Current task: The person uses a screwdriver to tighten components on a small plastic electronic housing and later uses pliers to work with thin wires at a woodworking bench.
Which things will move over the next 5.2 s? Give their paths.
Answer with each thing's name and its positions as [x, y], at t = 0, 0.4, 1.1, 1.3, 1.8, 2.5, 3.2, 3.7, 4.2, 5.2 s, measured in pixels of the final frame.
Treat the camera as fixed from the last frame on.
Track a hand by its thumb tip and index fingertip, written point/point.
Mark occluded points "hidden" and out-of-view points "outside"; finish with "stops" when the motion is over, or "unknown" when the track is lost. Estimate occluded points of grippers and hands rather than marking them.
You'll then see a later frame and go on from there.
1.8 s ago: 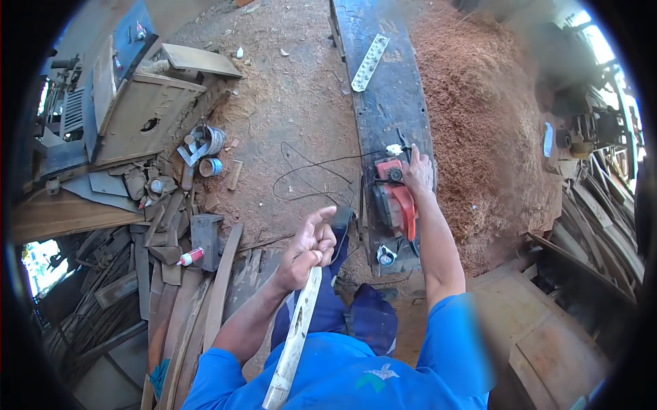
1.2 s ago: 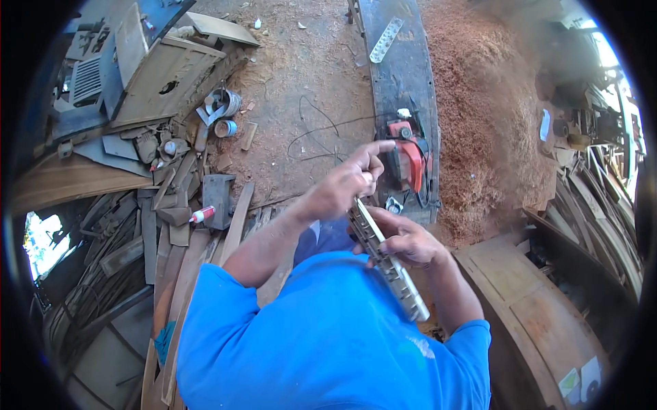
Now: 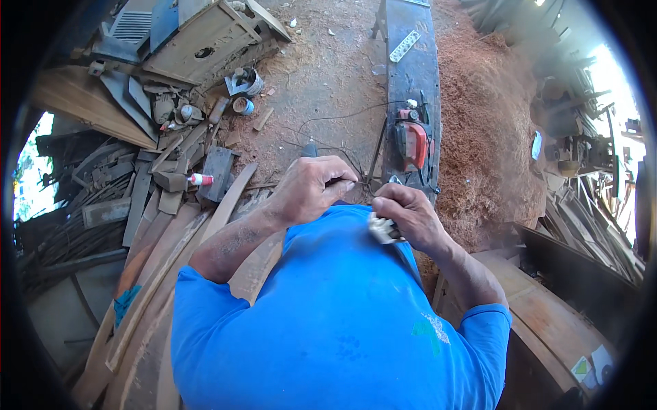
white power strip housing with open back: [384, 229] [316, 122] [299, 66] [313, 71] [349, 103] [363, 63] [347, 49] [328, 57] [332, 57] [286, 41]
thin black electrical wire: [365, 186] [322, 138] [312, 99] [313, 101] [319, 130] [327, 138] [324, 130] [307, 135] [308, 138] [325, 105]
left hand: [350, 186]/[351, 182] [271, 89]/[277, 91] [262, 45]/[268, 43] [270, 48]/[279, 43] [288, 83]/[291, 79] [278, 88]/[286, 80] [274, 96]/[283, 94] [267, 98]/[267, 94] [264, 86]/[265, 84] [286, 50]/[289, 58]
right hand: [376, 201]/[375, 210] [302, 98]/[307, 114] [284, 48]/[279, 52] [291, 43]/[287, 54] [309, 74]/[306, 88] [326, 83]/[325, 90] [298, 89]/[303, 91] [281, 91]/[279, 95] [295, 80]/[293, 82] [291, 53]/[293, 40]

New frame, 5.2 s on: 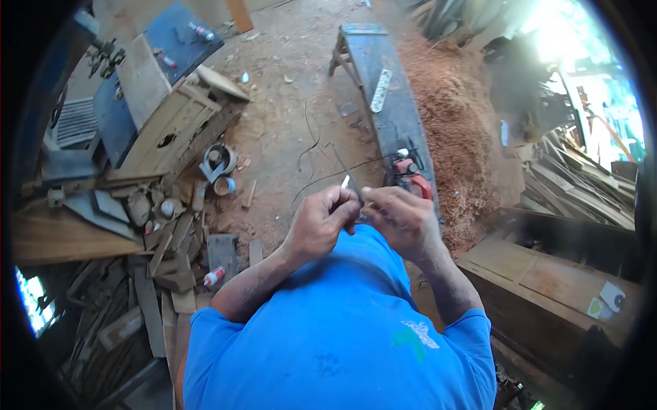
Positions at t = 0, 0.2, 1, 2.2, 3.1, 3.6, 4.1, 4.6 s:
white power strip housing with open back: [345, 184] hidden hidden hidden [334, 184] [334, 188] [361, 200] [348, 203]
thin black electrical wire: [360, 208] [355, 203] [354, 198] [387, 220] [401, 233] [383, 227] [364, 237] [348, 234]
left hand: [355, 203]/[357, 208] [354, 210]/[353, 216] [348, 214]/[345, 220] [384, 227]/[381, 227] [401, 238]/[401, 237] [382, 230]/[379, 227] [359, 239]/[360, 240] [345, 234]/[328, 244]
right hand: [371, 213]/[369, 198] [371, 221]/[368, 211] [359, 227]/[364, 222] [392, 239]/[395, 231] [406, 235]/[402, 230] [387, 230]/[381, 224] [370, 239]/[366, 235] [365, 241]/[366, 244]

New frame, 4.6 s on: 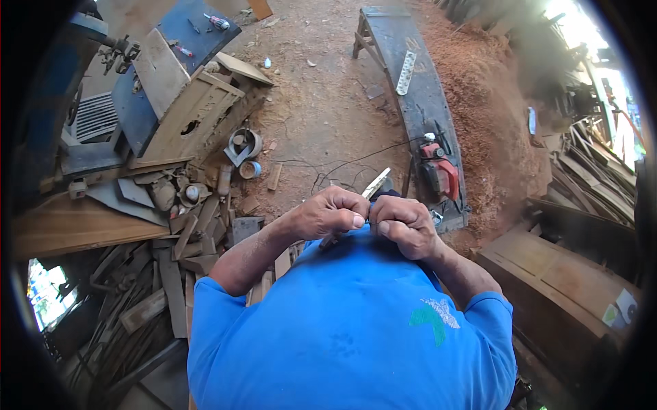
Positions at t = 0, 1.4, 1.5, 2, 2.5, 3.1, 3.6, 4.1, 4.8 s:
white power strip housing with open back: [374, 187] [388, 160] [388, 162] [404, 149] [406, 179] [347, 191] stops
thin black electrical wire: [368, 220] [384, 152] [385, 166] [393, 169] [392, 169] [353, 168] [378, 134] [427, 108] [409, 152]
dark green-handled pliers: [442, 138] [442, 138] [442, 138] [442, 138] [442, 138] [442, 138] [439, 133] [445, 129] [413, 137]
left hand: [364, 221]/[347, 229] [373, 142]/[366, 138] [365, 163]/[360, 158] [378, 171]/[382, 173] [372, 173]/[372, 178] [345, 169]/[345, 170] [379, 140]/[379, 142] [421, 112]/[422, 115] [406, 129]/[408, 130]
right hand: [385, 228]/[386, 231] [405, 166]/[397, 163] [409, 169]/[401, 167] [408, 176]/[406, 171] [419, 171]/[413, 170] [449, 148]/[451, 150] [440, 138]/[446, 140] [459, 147]/[445, 134] [430, 169]/[423, 150]

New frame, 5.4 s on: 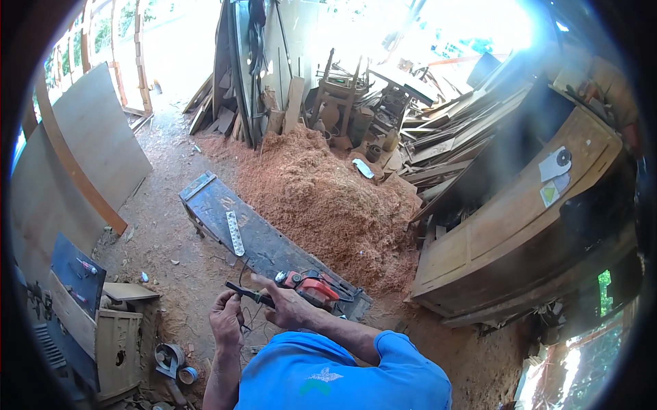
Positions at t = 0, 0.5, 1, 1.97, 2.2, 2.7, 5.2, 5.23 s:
thin black electrical wire: [241, 285] [233, 307] [225, 314] [183, 335] [272, 372] [332, 374] [385, 323] [386, 340]
dark green-handled pliers: [249, 294] [264, 296] [290, 255] stops
small teal lighter: hidden hidden hidden hidden hidden hidden [528, 81] [508, 82]
left hand: [234, 296]/[236, 294] [228, 309]/[229, 305] [216, 331]/[220, 322] [167, 355]/[163, 345] [262, 376]/[262, 372] [325, 372]/[323, 370] [396, 306]/[392, 305] [395, 310]/[392, 309]
right hand: [266, 312]/[263, 298] [279, 305]/[280, 297] [293, 263]/[297, 250] [293, 303]/[289, 296] [288, 372]/[282, 364] [344, 387]/[342, 382] [523, 68]/[517, 64] [523, 68]/[517, 64]

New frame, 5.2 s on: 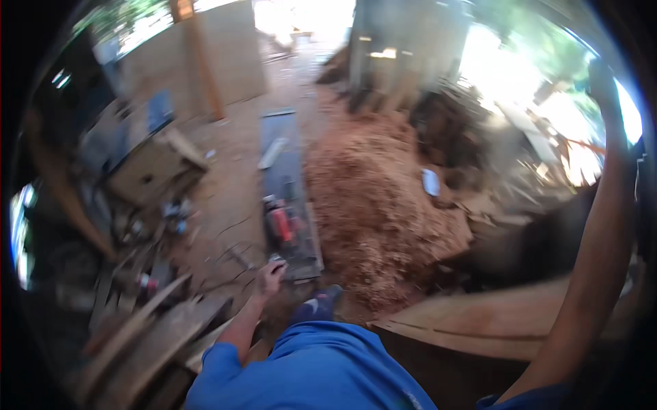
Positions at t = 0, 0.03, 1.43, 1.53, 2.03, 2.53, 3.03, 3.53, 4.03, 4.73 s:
thin black electrical wire: [251, 272] [236, 281] [128, 240] [130, 236] [141, 204] [136, 192] [135, 190] [137, 188] [140, 185] [134, 182]
small teal lighter: [581, 86] [547, 81] [152, 248] [152, 241] [157, 208] [151, 198] [149, 197] [150, 194] [153, 187] [120, 163]
left hand: [274, 272]/[274, 269] [269, 271]/[268, 269] [126, 242]/[131, 247] [128, 235]/[132, 241] [139, 203]/[142, 208] [134, 190]/[136, 196] [133, 188]/[134, 194] unknown
right hand: [564, 55]/[563, 56] [564, 55]/[563, 56] [149, 236]/[151, 256] [150, 229]/[150, 248] [155, 198]/[154, 215] [150, 188]/[148, 205] [147, 185]/[148, 204] [148, 182]/[149, 201] [155, 171]/[151, 186] [110, 176]/[115, 177]

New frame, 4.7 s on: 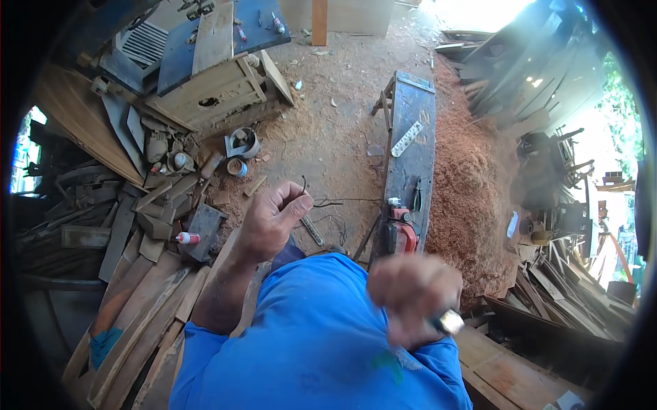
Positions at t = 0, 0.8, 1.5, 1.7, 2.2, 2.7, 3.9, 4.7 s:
thin black electrical wire: [318, 204] [331, 207] [296, 177] [305, 187] [278, 192] [273, 195] [325, 235] [347, 247]
small teal lighter: [447, 321] [346, 227] [449, 181] [402, 186] [294, 211] [346, 208] [372, 222] [358, 242]
left hand: [311, 197]/[307, 205] [324, 207]/[319, 209] [285, 177]/[292, 184] [293, 181]/[300, 188] [269, 181]/[267, 191] [260, 179]/[256, 189] [320, 224]/[317, 233] [348, 242]/[336, 246]
right hand: [398, 344]/[400, 331] [343, 224]/[350, 204] [434, 170]/[444, 170] [377, 171]/[389, 158] [296, 211]/[302, 205] [334, 211]/[340, 205] [355, 221]/[353, 215] [364, 232]/[349, 243]

